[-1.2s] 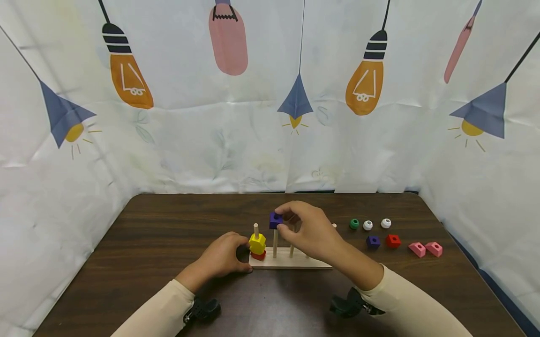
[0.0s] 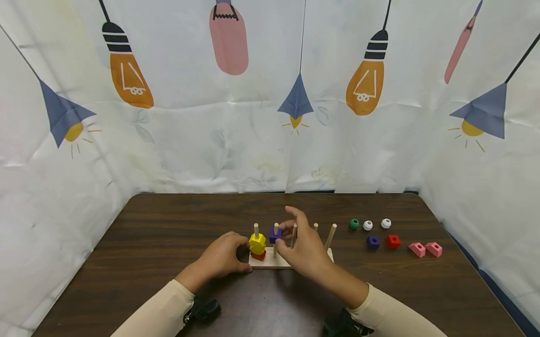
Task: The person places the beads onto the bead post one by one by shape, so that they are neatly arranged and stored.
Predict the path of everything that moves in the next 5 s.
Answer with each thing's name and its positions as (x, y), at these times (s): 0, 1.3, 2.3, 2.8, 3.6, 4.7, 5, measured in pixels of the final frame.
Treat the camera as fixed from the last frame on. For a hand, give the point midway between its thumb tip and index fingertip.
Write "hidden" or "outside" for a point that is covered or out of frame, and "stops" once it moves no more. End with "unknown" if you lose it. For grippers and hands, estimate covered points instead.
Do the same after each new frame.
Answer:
purple cube bead: (275, 237) (275, 255) stops
purple cube bead: (373, 242) (373, 242) (373, 242) (373, 242) (368, 243) (348, 229) (346, 223)
right hand: (274, 227) (275, 247) (320, 274) (356, 248) (361, 247) (342, 231) (341, 225)

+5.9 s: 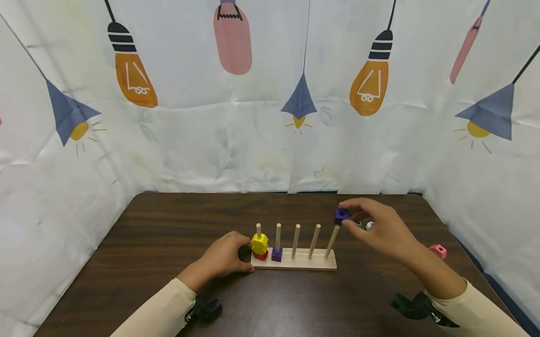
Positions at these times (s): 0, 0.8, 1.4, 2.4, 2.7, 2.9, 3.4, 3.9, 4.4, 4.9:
purple cube bead: (342, 216) (322, 219) (308, 220) (282, 222) (279, 222) (278, 224) (278, 238) (277, 249) stops
right hand: (337, 219) (316, 222) (301, 223) (275, 223) (271, 222) (270, 223) (277, 227) (276, 238) (280, 250) (302, 272)

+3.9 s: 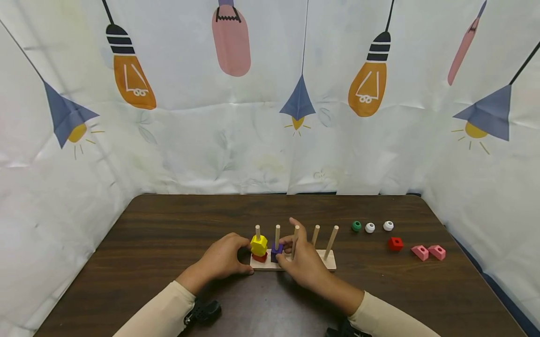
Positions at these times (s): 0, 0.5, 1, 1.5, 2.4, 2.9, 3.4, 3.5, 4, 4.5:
red cube bead: (396, 244) (396, 244) (396, 244) (396, 244) (394, 243) (387, 245) (366, 245) (362, 244) (350, 230) (348, 224)
right hand: (276, 239) (279, 252) (301, 274) (337, 265) (381, 244) (381, 248) (359, 249) (354, 246) (346, 232) (342, 225)

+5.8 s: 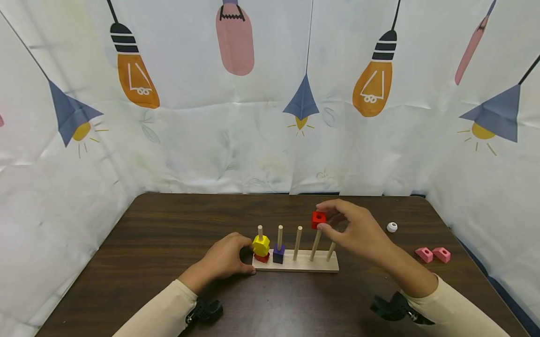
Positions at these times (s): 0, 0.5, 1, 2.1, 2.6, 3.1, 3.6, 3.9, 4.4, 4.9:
red cube bead: (318, 220) (303, 222) (288, 222) (280, 234) (279, 246) stops
right hand: (312, 222) (296, 224) (280, 224) (272, 229) (281, 232) (279, 245) (292, 269) (307, 276) (329, 267) (350, 237)

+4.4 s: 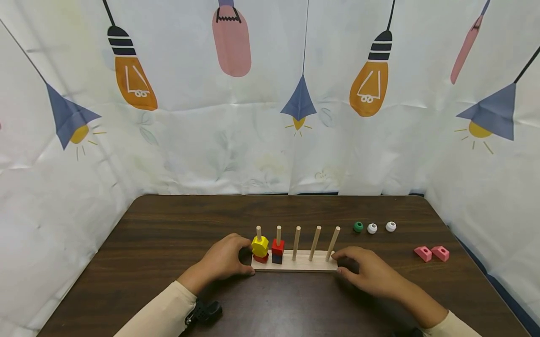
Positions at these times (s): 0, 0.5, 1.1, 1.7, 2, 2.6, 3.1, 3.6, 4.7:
green round bead: (358, 227) (358, 227) (357, 227) (353, 232) (349, 228) (343, 217) (334, 212) (317, 214) (297, 228)
right hand: (328, 267) (348, 237) (349, 229) (344, 233) (341, 230) (333, 221) (324, 216) (307, 219) (285, 230)

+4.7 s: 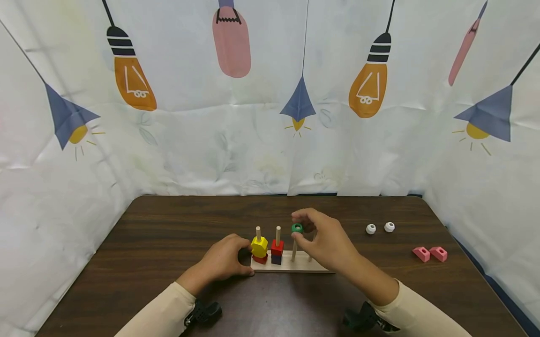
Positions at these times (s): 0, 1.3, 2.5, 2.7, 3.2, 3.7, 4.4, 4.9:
green round bead: (297, 228) (294, 253) (293, 257) stops
white round bead: hidden hidden hidden hidden (370, 230) (370, 230) (370, 228) (359, 228)
right hand: (285, 230) (293, 241) (296, 253) (300, 259) (321, 275) (359, 235) (362, 229) (352, 228)

